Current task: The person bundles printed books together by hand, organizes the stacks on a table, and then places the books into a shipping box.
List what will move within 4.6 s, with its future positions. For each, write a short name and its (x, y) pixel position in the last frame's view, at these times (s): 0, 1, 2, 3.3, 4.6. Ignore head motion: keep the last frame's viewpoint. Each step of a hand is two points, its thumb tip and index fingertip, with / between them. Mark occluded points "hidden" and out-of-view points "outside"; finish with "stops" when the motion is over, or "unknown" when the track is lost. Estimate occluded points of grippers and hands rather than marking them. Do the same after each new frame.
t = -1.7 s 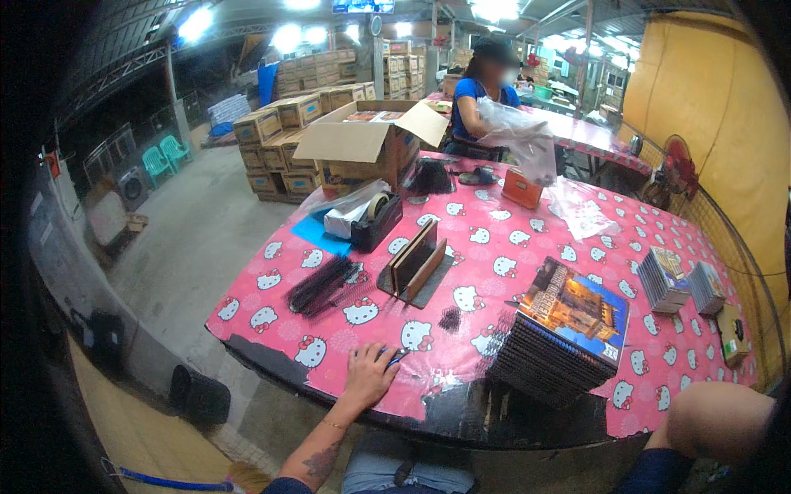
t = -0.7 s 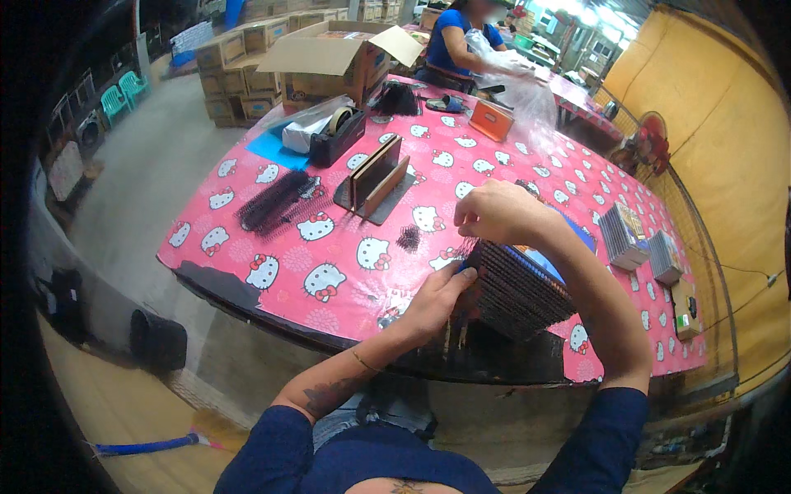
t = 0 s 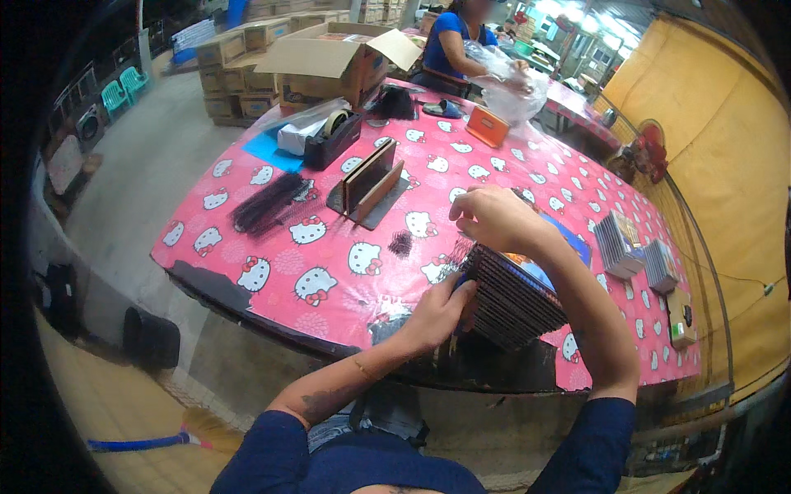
left hand: (472, 284)/(475, 286) (465, 286)/(468, 294) (463, 280)/(464, 287) (463, 293)/(464, 302) (457, 291)/(458, 296)
right hand: (463, 226)/(460, 218) (451, 237)/(462, 229) (456, 252)/(467, 242) (449, 262)/(461, 246) (448, 256)/(458, 246)

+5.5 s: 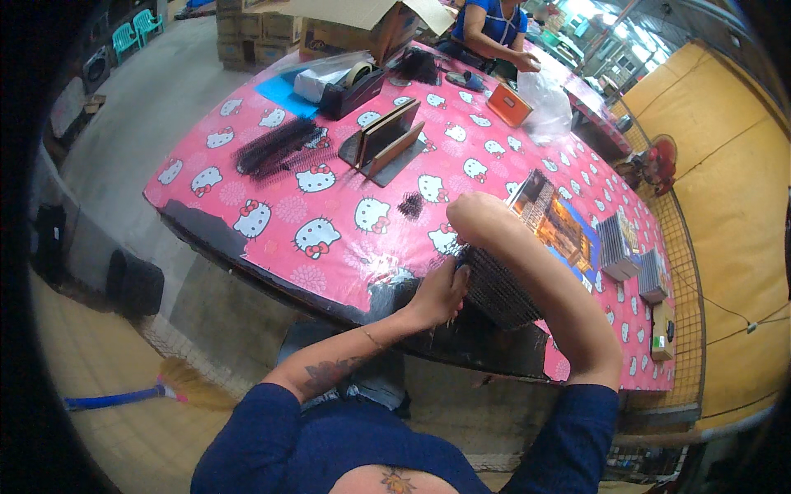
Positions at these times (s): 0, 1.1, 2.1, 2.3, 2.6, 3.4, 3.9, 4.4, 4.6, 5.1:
blue-handled cutting pliers: (459, 266) (452, 275) (446, 280) (443, 276) (443, 282) (440, 281) (440, 281) (436, 283) (438, 281) hidden
left hand: (467, 271)/(464, 279) (459, 280)/(455, 282) (452, 286)/(449, 288) (451, 279)/(449, 282) (450, 285)/(449, 288) (442, 282)/(442, 284) (446, 284)/(446, 295) (443, 285)/(447, 299) (444, 281)/(450, 293) (440, 279)/(451, 292)
right hand: (461, 232)/(464, 224) (454, 231)/(456, 232) (448, 239)/(446, 237) (448, 242)/(446, 240) (448, 242)/(444, 241) (442, 241)/(440, 239) (442, 245)/(439, 243) (445, 259)/(440, 249) (444, 260)/(439, 248) (437, 255)/(436, 249)

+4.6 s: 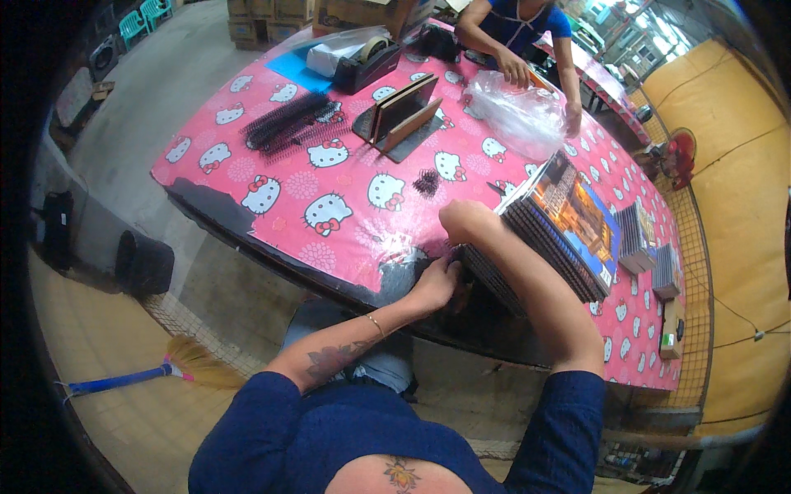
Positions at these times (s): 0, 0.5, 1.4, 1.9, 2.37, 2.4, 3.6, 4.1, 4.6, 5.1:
blue-handled cutting pliers: (452, 262) hidden hidden (326, 203) (318, 198) (316, 198) (317, 209) (466, 234) (486, 231) (487, 237)
small clump of black coil offcuts: (426, 183) (426, 183) (426, 183) (433, 172) (403, 170) (403, 168) (520, 113) stops
left hand: (458, 262)/(464, 275) (455, 260)/(465, 274) (454, 256)/(464, 269) (333, 211)/(330, 218) (319, 198)/(322, 211) (314, 199)/(319, 212) (313, 211)/(319, 218) (458, 242)/(470, 228) (476, 234)/(489, 230) (489, 248)/(498, 222)
right hand: (459, 240)/(454, 228) (452, 235)/(451, 229) (442, 233)/(447, 229) (427, 170)/(436, 164) (397, 175)/(404, 167) (398, 175)/(404, 166) (581, 78)/(573, 86) (545, 208)/(531, 150) (519, 226)/(506, 192) (518, 229)/(512, 201)

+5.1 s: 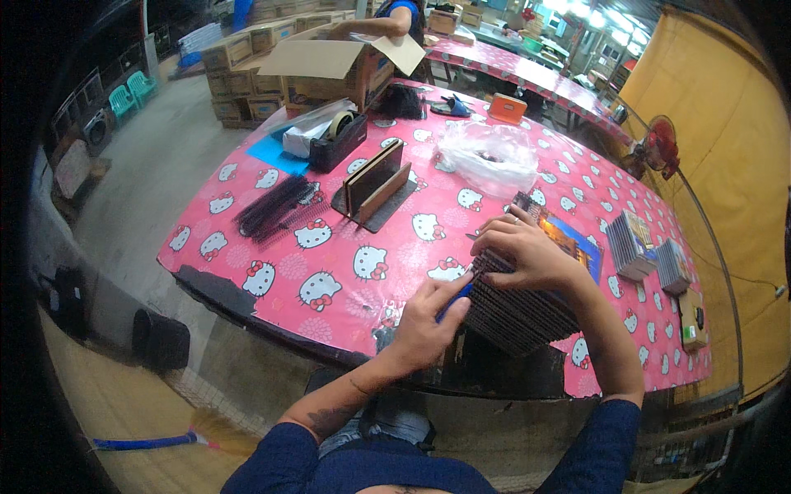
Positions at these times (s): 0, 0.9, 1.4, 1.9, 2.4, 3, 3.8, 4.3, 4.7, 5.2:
blue-handled cutting pliers: (460, 293) (456, 292) (448, 305) (441, 309) (435, 308) (441, 312) (458, 296) (455, 301) (452, 302) (452, 306)
left hand: (463, 302)/(468, 276) (455, 296)/(451, 269) (455, 305)/(455, 283) (440, 316)/(441, 302) (434, 318)/(434, 304) (435, 319)/(441, 309) (450, 305)/(461, 299) (455, 301)/(456, 283) (451, 303)/(452, 285) (451, 306)/(448, 287)

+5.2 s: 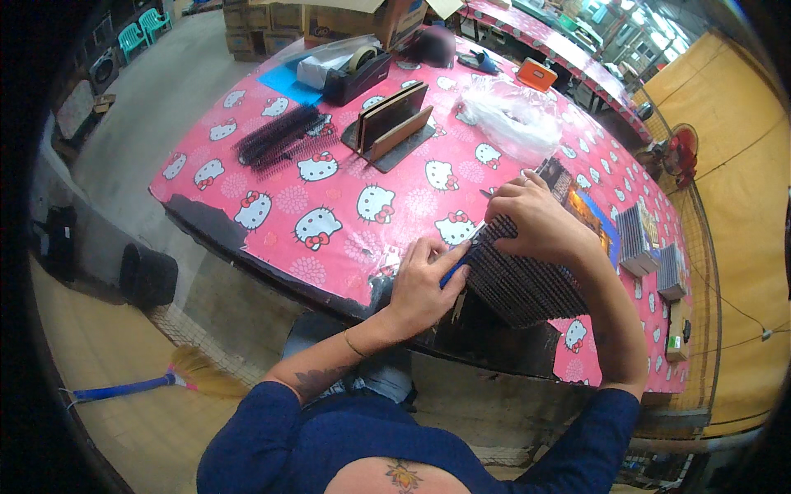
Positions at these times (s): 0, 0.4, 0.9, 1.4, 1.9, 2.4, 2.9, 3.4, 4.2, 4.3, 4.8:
blue-handled cutting pliers: (459, 263) (457, 261) (454, 259) (458, 258) (449, 266) (448, 273) (450, 263) (444, 271) (438, 276) (435, 277) (442, 280)
left hand: (458, 262)/(458, 242) (455, 259)/(456, 244) (446, 262)/(453, 272) (449, 262)/(457, 274) (452, 260)/(451, 258) (451, 266)/(454, 249) (447, 269)/(449, 260) (441, 271)/(447, 285) (431, 278)/(444, 277) (430, 278)/(443, 277) (440, 281)/(443, 262)

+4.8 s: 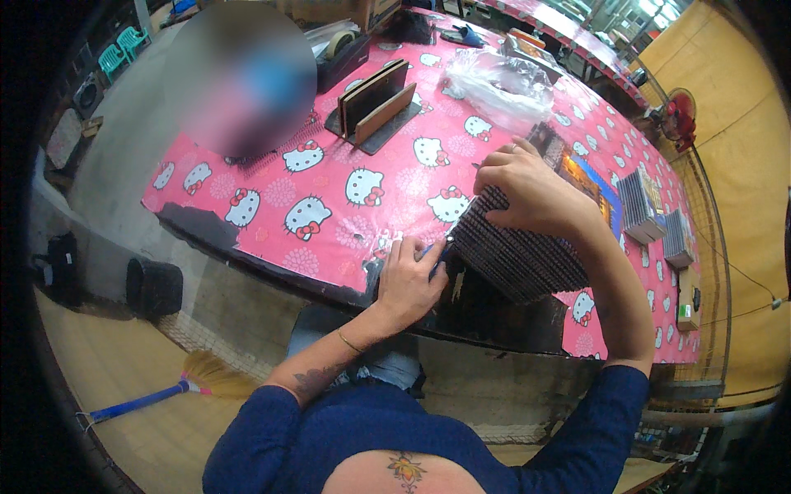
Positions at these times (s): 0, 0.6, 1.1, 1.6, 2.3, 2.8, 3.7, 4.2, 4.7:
blue-handled cutting pliers: (438, 259) (435, 258) (435, 259) (430, 264) (424, 269) (423, 256) stops
left hand: (436, 261)/(438, 240) (434, 259)/(435, 241) (434, 259)/(435, 245) (422, 255)/(431, 264) (425, 259)/(427, 259) (417, 249)/(422, 261) (419, 254)/(424, 267) (419, 253)/(420, 265) (419, 250)/(427, 263)

